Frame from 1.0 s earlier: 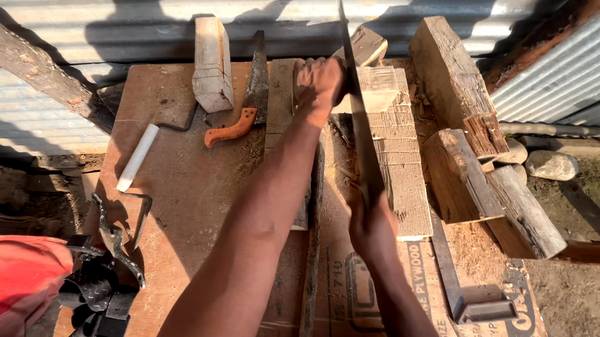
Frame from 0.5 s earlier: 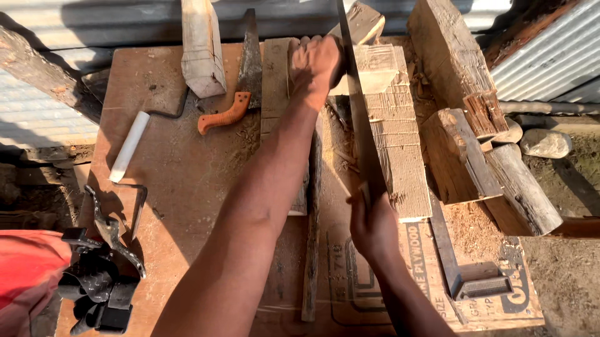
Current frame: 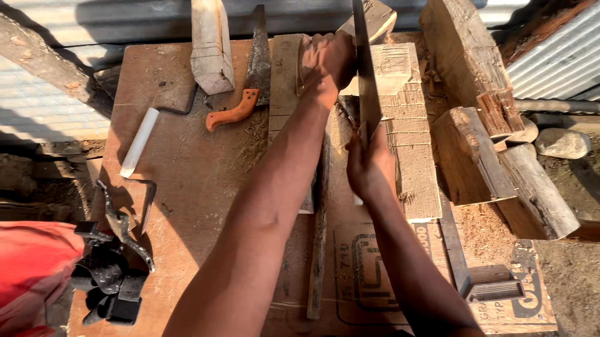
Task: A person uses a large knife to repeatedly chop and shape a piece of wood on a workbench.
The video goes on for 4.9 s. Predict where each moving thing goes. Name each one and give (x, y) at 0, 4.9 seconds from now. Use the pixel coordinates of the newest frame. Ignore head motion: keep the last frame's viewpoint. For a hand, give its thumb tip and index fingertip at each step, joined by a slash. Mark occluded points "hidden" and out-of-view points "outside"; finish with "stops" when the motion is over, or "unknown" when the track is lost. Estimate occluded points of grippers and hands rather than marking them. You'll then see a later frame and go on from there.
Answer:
hand saw with white handle: (367, 80) (366, 67)
short pale wood block: (379, 68) (351, 69)
left hand: (326, 77)/(338, 48) (315, 44)/(300, 33)
right hand: (356, 140)/(363, 136) (367, 115)/(360, 124)

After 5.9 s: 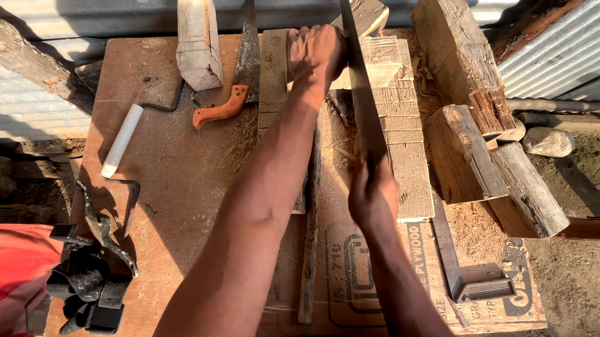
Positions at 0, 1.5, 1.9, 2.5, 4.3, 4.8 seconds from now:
hand saw with white handle: (365, 101) (367, 96) (366, 99) (362, 73) (352, 80) (352, 77)
short pale wood block: (369, 64) (371, 62) (368, 60) (346, 67) (359, 63) (358, 61)
left hand: (311, 39)/(299, 29) (327, 38)/(324, 35) (328, 41)/(325, 44) (315, 34)/(303, 35) (336, 39)/(333, 47) (339, 35)/(334, 45)
right hand: (362, 159)/(357, 158) (368, 152)/(361, 155) (366, 156)/(356, 163) (362, 125)/(356, 126) (345, 137)/(353, 116) (349, 138)/(354, 117)

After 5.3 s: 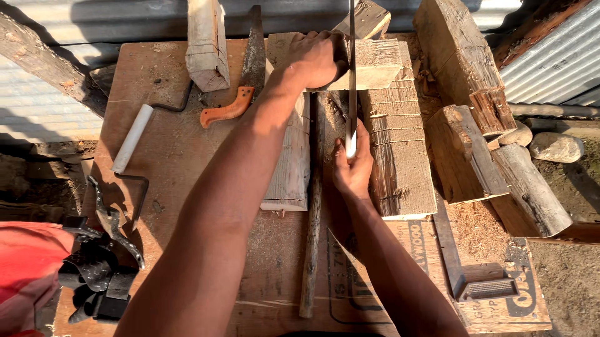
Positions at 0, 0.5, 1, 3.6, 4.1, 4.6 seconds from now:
hand saw with white handle: (352, 86) (359, 101) (361, 107) (363, 116) (369, 113) (362, 116)
short pale wood block: (360, 66) (373, 64) (369, 66) (365, 63) (370, 62) (364, 65)
left hand: (342, 63)/(337, 47) (314, 71)/(319, 46) (316, 85)/(323, 40) (316, 53)/(321, 48) (320, 46)/(322, 43) (319, 55)/(318, 46)
right hand: (342, 144)/(356, 120) (353, 169)/(365, 147) (355, 175)/(354, 157) (358, 180)/(357, 179) (361, 179)/(360, 163) (354, 178)/(362, 156)

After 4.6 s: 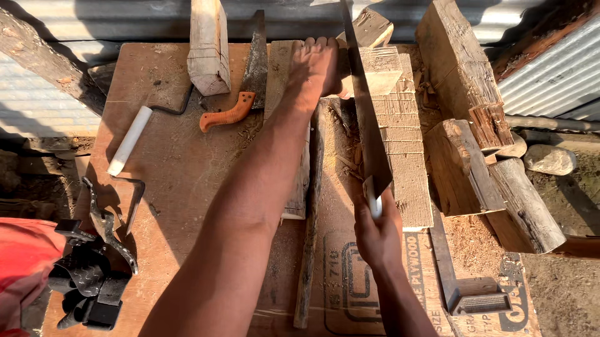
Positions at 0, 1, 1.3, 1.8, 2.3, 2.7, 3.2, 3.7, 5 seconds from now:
hand saw with white handle: (368, 126) (367, 119) (361, 119) (365, 112) (366, 119) (365, 120) (372, 132) (367, 86) (371, 71)
short pale wood block: (369, 72) (372, 70) (369, 74) (372, 74) (372, 73) (371, 70) (372, 71) (380, 73) (353, 75)
left hand: (324, 61)/(324, 52) (325, 60)/(323, 42) (338, 89)/(332, 55) (330, 73)/(336, 54) (331, 65)/(331, 64) (344, 70)/(337, 63) (340, 95)/(331, 54) (329, 84)/(334, 44) (315, 54)/(319, 39)
right hand: (359, 188)/(366, 166) (356, 181)/(363, 167) (353, 174)/(353, 167) (354, 169)/(359, 163) (356, 183)/(366, 170) (353, 184)/(370, 166) (362, 204)/(366, 193) (353, 145)/(377, 135) (356, 131)/(384, 127)

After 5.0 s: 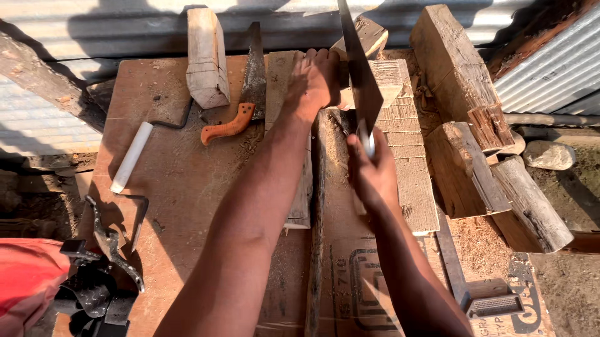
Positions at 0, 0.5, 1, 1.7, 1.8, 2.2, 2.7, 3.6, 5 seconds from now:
hand saw with white handle: (364, 84) (359, 75) (357, 80) (362, 78) (361, 101) (363, 90) (362, 105) (364, 99) (361, 90)
left hand: (309, 68)/(311, 52) (309, 85)/(322, 48) (322, 91)/(336, 58) (340, 73)/(338, 68) (332, 92)/(333, 68) (333, 79)/(333, 68) (335, 70)/(331, 63) (316, 86)/(318, 64) (349, 107)/(333, 62)
right hand: (351, 144)/(380, 137) (349, 130)/(350, 126) (359, 134)/(369, 114) (362, 134)/(353, 144) (363, 157)/(355, 157) (361, 148)/(362, 134) (365, 155)/(357, 149) (363, 158)/(357, 147) (362, 141)/(356, 139)

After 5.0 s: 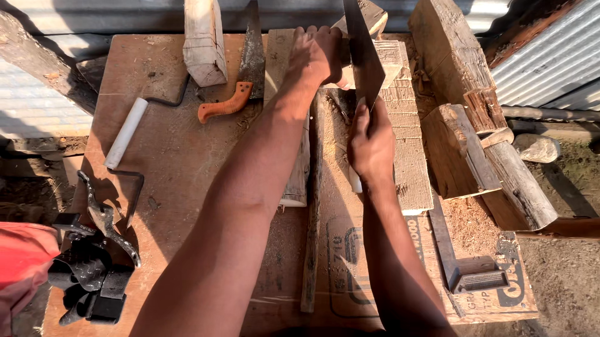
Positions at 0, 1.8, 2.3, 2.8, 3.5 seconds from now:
hand saw with white handle: (366, 64) (373, 113) (366, 113) (383, 62) (420, 52)
short pale wood block: (348, 67) (372, 67) (347, 70) (352, 70) (347, 75)
left hand: (349, 89)/(335, 43) (329, 50)/(333, 36) (326, 59)/(332, 53) (332, 76)/(327, 76) (337, 97)/(337, 46)
right hand: (365, 115)/(358, 115) (376, 177)/(363, 179) (367, 175)/(357, 171) (381, 115)/(374, 127) (384, 103)/(409, 84)

